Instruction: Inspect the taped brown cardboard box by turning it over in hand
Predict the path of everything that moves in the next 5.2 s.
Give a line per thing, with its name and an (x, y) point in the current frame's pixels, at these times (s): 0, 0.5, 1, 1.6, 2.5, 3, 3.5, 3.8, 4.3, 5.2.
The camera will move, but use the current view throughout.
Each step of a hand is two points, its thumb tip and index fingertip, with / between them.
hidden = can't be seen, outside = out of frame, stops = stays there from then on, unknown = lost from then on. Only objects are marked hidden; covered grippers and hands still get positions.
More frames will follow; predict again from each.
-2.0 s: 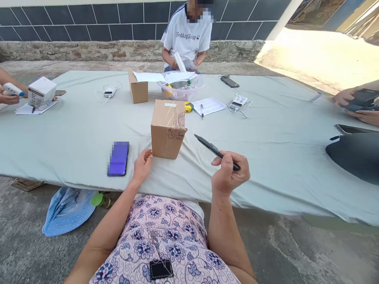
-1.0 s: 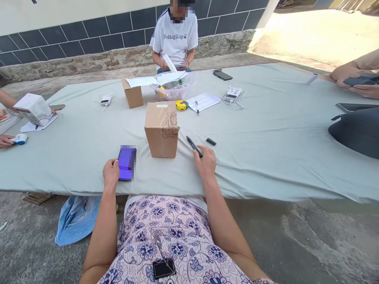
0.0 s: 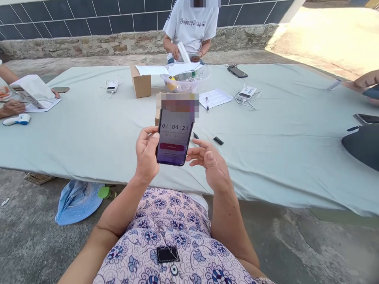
taped brown cardboard box with scribbles: (158, 110) (158, 110) (158, 110) (158, 110) (174, 121) (169, 128) (182, 144) (175, 145) (174, 141) (178, 138)
smartphone with purple screen: (175, 133) (177, 136) (149, 136) (127, 146) (124, 147) stops
left hand: (159, 132)/(156, 132) (163, 135)/(161, 136) (137, 138)/(134, 137) (119, 145)/(120, 144) (182, 131)/(178, 115) (159, 126)/(151, 117) (168, 141)/(157, 138) (170, 141)/(152, 131) (162, 135)/(149, 132) (156, 133)/(147, 126)
right hand: (204, 149)/(191, 140) (175, 167)/(178, 155) (180, 159)/(178, 150) (184, 153)/(184, 147) (174, 156)/(181, 142) (193, 149)/(199, 138) (207, 149)/(216, 132) (202, 151)/(215, 132) (195, 151)/(211, 129) (183, 153)/(214, 127)

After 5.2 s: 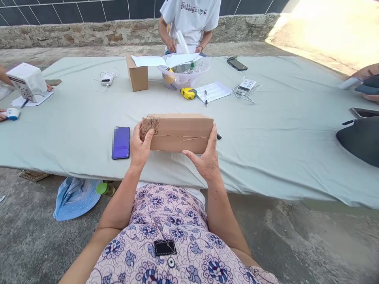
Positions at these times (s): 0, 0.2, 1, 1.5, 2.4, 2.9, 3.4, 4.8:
taped brown cardboard box with scribbles: (177, 133) (180, 132) (195, 134) (183, 137) (180, 123) (173, 126) (167, 138) (173, 134)
left hand: (154, 128)/(145, 121) (166, 136)/(145, 113) (181, 150)/(160, 116) (167, 137)/(147, 125) (162, 135)/(142, 119) (170, 140)/(142, 116) (153, 134)/(137, 118) (160, 134)/(161, 128)
right hand: (181, 149)/(213, 121) (184, 146)/(216, 121) (199, 140)/(226, 125) (197, 141)/(217, 124) (195, 142)/(215, 127) (189, 143)/(209, 125) (192, 143)/(194, 131) (198, 137)/(195, 131)

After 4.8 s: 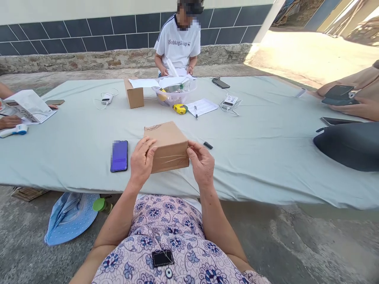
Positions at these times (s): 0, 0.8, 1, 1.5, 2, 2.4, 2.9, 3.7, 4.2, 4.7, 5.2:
taped brown cardboard box with scribbles: (167, 147) (177, 150) (168, 151) (161, 146) (162, 149) (164, 152) (157, 151) (166, 148) (161, 148) (160, 147) (170, 145)
left hand: (155, 146)/(156, 142) (156, 148)/(156, 144) (154, 148)/(157, 147) (141, 143)/(143, 141) (148, 149)/(133, 129) (151, 148)/(138, 131) (139, 143)/(134, 135) (157, 153)/(139, 136) (161, 157)/(135, 136) (150, 151)/(134, 136) (171, 177)/(155, 143)
right hand: (189, 149)/(186, 143) (194, 151)/(197, 137) (185, 155)/(183, 140) (169, 167)/(170, 145) (176, 164)/(178, 146) (184, 156)/(184, 143) (175, 161)/(178, 142) (160, 166)/(167, 143) (154, 166)/(161, 145) (157, 171)/(157, 150) (169, 170)/(188, 137)

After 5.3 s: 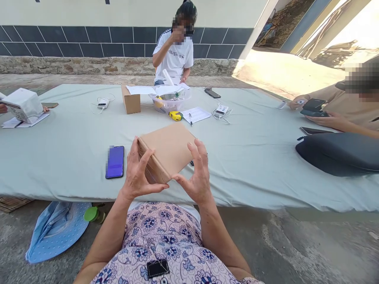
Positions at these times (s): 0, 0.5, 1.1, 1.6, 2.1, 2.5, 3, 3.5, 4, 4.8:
taped brown cardboard box with scribbles: (167, 151) (169, 165) (162, 161) (161, 147) (164, 143) (168, 149) (163, 149) (167, 149) (173, 153) (171, 160)
left hand: (168, 185)/(154, 149) (139, 181)/(139, 146) (128, 156)/(139, 149) (130, 150)/(138, 146) unknown
right hand: (170, 173)/(188, 143) (207, 153)/(198, 152) (198, 157)/(194, 144) (183, 159)/(193, 143) (157, 175)/(192, 144) (187, 157)/(208, 141) (198, 153)/(195, 147) (203, 153)/(201, 143) (203, 152)/(210, 138) (193, 155)/(195, 139)

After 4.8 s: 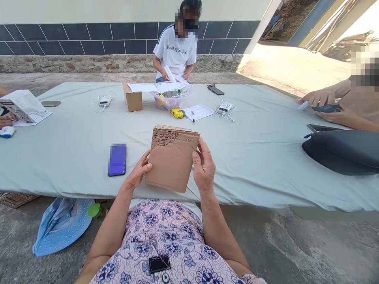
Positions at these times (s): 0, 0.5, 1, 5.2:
taped brown cardboard box with scribbles: (172, 158) (159, 144) (160, 142) (163, 144)
left hand: (151, 163)/(155, 150) (141, 150)/(147, 149) (139, 149)/(148, 150) unknown
right hand: (195, 152)/(198, 137) (180, 159)/(180, 145) (175, 166)/(176, 146) (166, 170)/(170, 152)

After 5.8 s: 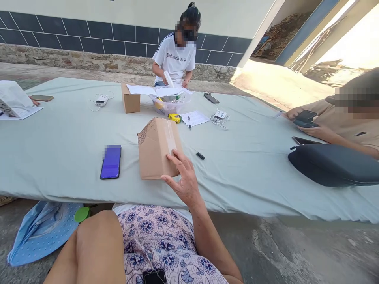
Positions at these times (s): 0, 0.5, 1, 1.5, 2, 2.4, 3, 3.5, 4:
taped brown cardboard box with scribbles: (159, 148) (161, 147) (160, 147) (155, 148) (159, 156) (159, 155) (162, 153) (159, 153) (153, 154)
right hand: (160, 175)/(165, 156) (162, 172)/(167, 155) (160, 176)/(162, 156) (171, 167)/(171, 157) (174, 168)/(171, 161) (173, 168)/(170, 161) (174, 167)/(173, 166) (173, 168)/(170, 165) (171, 167)/(170, 159)

